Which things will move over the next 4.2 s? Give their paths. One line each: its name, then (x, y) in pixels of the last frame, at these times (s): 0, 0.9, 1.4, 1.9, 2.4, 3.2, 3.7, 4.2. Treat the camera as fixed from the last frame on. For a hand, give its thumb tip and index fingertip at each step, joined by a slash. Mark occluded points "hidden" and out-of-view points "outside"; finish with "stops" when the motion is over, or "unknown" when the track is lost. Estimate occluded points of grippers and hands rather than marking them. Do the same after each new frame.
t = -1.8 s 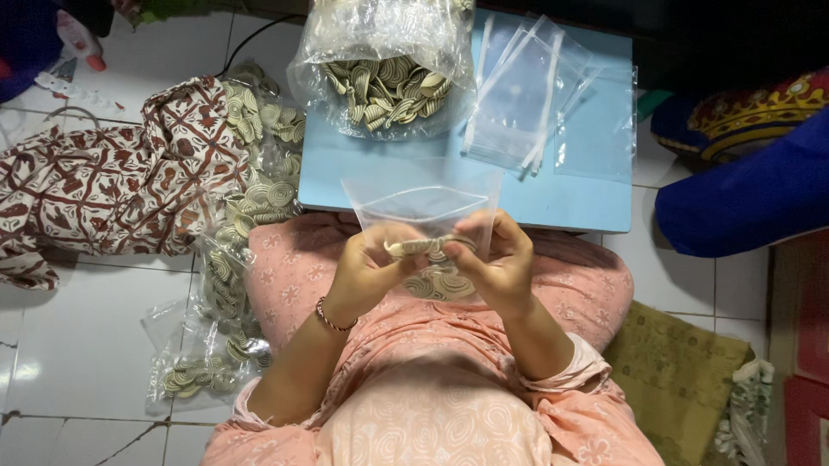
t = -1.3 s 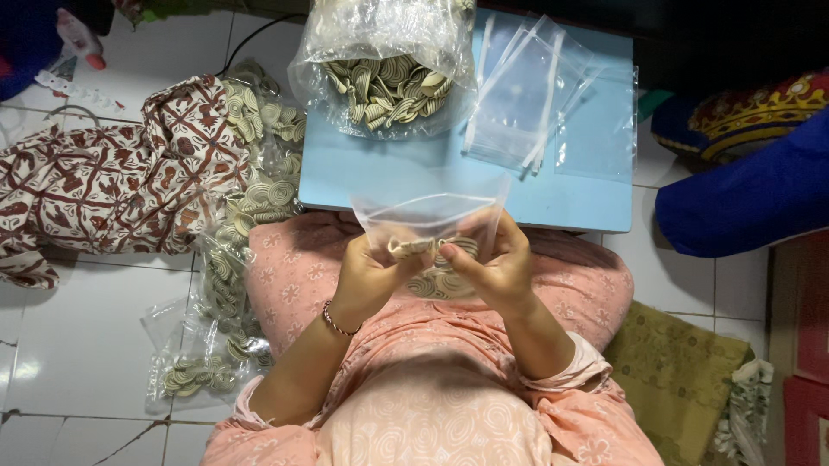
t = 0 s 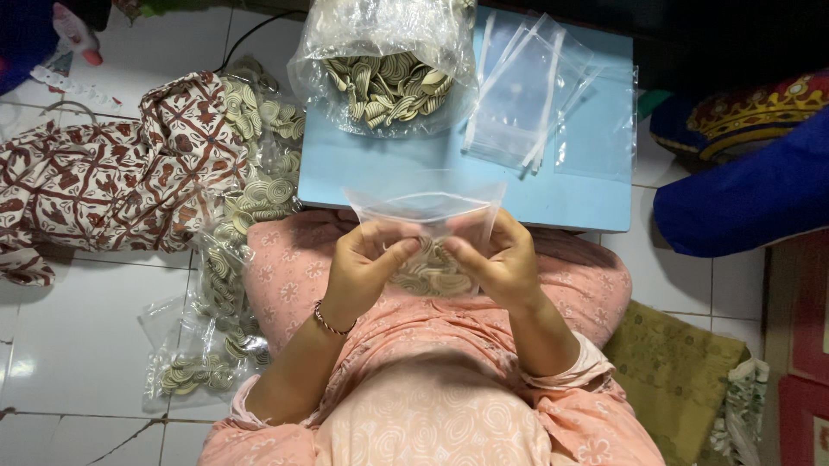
small clear plastic bag of spiral crackers: (429, 241) (367, 203) (383, 182) (381, 171) stops
left hand: (420, 241)/(418, 223) (378, 207)/(373, 183) (400, 205)/(402, 172) (425, 218)/(398, 160) (415, 191)/(392, 151) stops
right hand: (442, 249)/(446, 229) (497, 204)/(487, 190) (457, 210)/(452, 195) (453, 188)/(452, 175) (396, 122)/(387, 97) (407, 106)/(412, 65) (400, 95)/(398, 60) (410, 85)/(406, 71)

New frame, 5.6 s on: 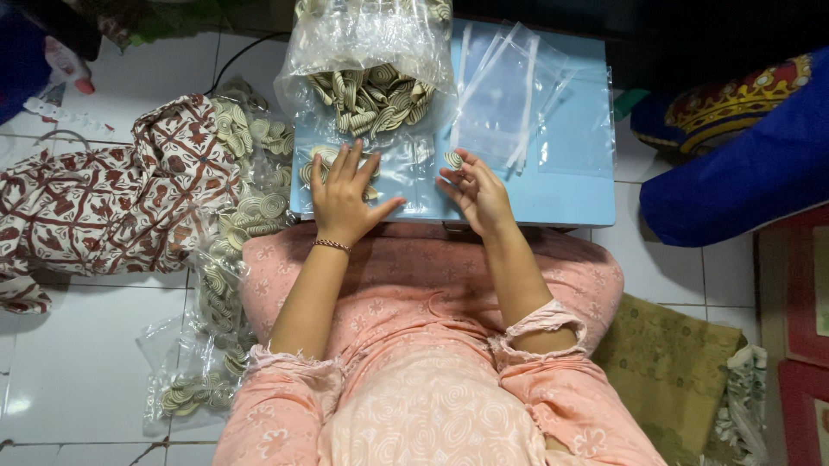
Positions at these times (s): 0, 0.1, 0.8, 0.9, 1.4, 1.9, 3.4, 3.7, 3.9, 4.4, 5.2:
striped spiral cracker: (453, 159) (453, 159) (451, 166) (441, 170) (415, 187) (400, 190) (380, 172) (381, 171) hidden hidden hidden
left hand: (405, 199)/(378, 155) (402, 195)/(379, 157) (387, 175)/(377, 177) (386, 175)/(376, 177) (368, 175)/(366, 162) (382, 187)/(375, 161) (376, 185)/(375, 156) (376, 186)/(373, 155) (377, 186)/(374, 155) (375, 184)/(379, 159) (383, 188)/(383, 161)
right hand: (465, 167)/(457, 155) (465, 166)/(457, 154) (465, 167)/(463, 157) (455, 170)/(454, 160) (436, 186)/(428, 179) (410, 209)/(407, 196) (403, 193)/(409, 189) (408, 197)/(384, 184) (410, 196)/(384, 177) (406, 194)/(387, 170) (418, 192)/(409, 178)

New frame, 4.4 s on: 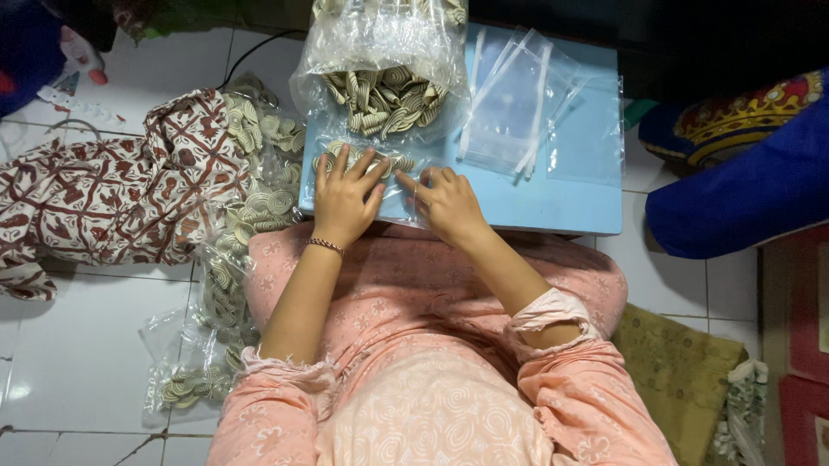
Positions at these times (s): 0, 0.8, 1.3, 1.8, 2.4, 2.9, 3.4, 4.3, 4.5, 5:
striped spiral cracker: hidden hidden hidden hidden hidden hidden (362, 120) (453, 183) (440, 184) (427, 201)
left hand: (384, 186)/(390, 162) (392, 190)/(394, 163) (391, 191)/(394, 164) (389, 191)/(393, 165) (389, 189)/(393, 163) (388, 187)/(392, 160) (390, 186)/(392, 158) (391, 189)/(382, 151) (407, 210)/(377, 148) (415, 227)/(374, 149)
right hand: (415, 197)/(397, 172) (427, 195)/(419, 181) (451, 174)/(448, 177) (456, 170)/(453, 178) (455, 172)/(452, 179) (406, 150)/(397, 132) (383, 120)/(376, 110) (460, 187)/(466, 178) (452, 185)/(452, 176) (450, 199)/(435, 186)

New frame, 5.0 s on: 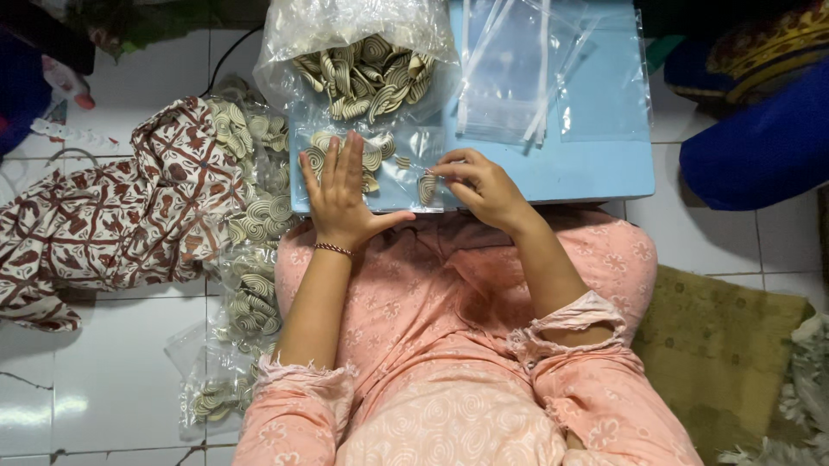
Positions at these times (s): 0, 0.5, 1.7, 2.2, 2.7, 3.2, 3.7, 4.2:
striped spiral cracker: (426, 188) (407, 185) (394, 195) (382, 197) (368, 195) (367, 187) (365, 190) (363, 184)
left hand: (418, 218)/(359, 138) (418, 217)/(368, 137) (376, 212)/(345, 145) (380, 218)/(344, 143) (380, 216)/(343, 144) (380, 217)/(338, 142) (379, 219)/(332, 139) (376, 177)/(355, 135)
right hand: (452, 182)/(433, 170) (426, 187)/(425, 181) (407, 199)/(403, 188) (399, 204)/(396, 192) (397, 205)/(381, 191) (395, 204)/(383, 191) (391, 201)/(377, 184) (392, 203)/(380, 192)

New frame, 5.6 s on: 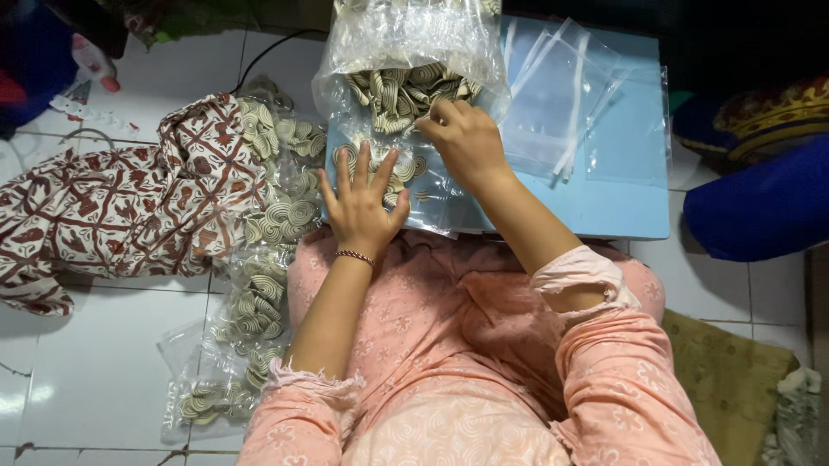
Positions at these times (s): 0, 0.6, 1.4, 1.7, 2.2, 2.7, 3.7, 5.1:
striped spiral cracker: (425, 124) (482, 173) (471, 196) (471, 194) (458, 192) (427, 195) (423, 208) (423, 210)
left hand: (407, 192)/(396, 152) (406, 192)/(393, 151) (404, 194)/(394, 151) (410, 196)/(394, 153) (431, 216)/(396, 152) (431, 217)/(397, 153) (418, 203)/(398, 154) (417, 205)/(395, 153)
right hand: (435, 122)/(426, 130) (488, 169)/(487, 165) (487, 198)/(472, 189) (493, 197)/(473, 188) (462, 197)/(463, 184) (439, 205)/(441, 200) (434, 206)/(419, 185) (473, 185)/(476, 187)

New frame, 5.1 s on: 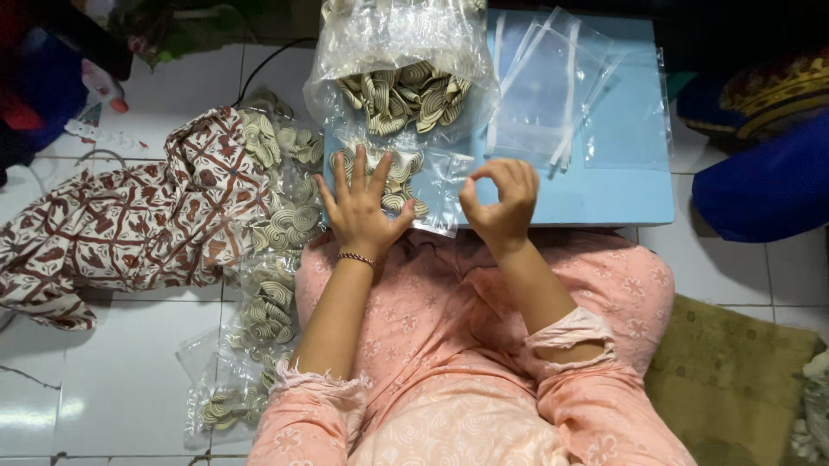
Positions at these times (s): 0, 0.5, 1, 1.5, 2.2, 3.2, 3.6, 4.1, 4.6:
striped spiral cracker: (385, 124) (382, 121) (379, 118) (386, 117) (465, 197) (448, 193) (429, 183) (420, 184) (416, 187)
right hand: (467, 180)/(471, 181) (385, 122)/(367, 119) (387, 124)/(379, 118) (394, 125)/(388, 111) (473, 195)/(472, 184) (459, 198)/(455, 181) (445, 195)/(443, 184) (442, 199)/(431, 183) (443, 202)/(435, 191)

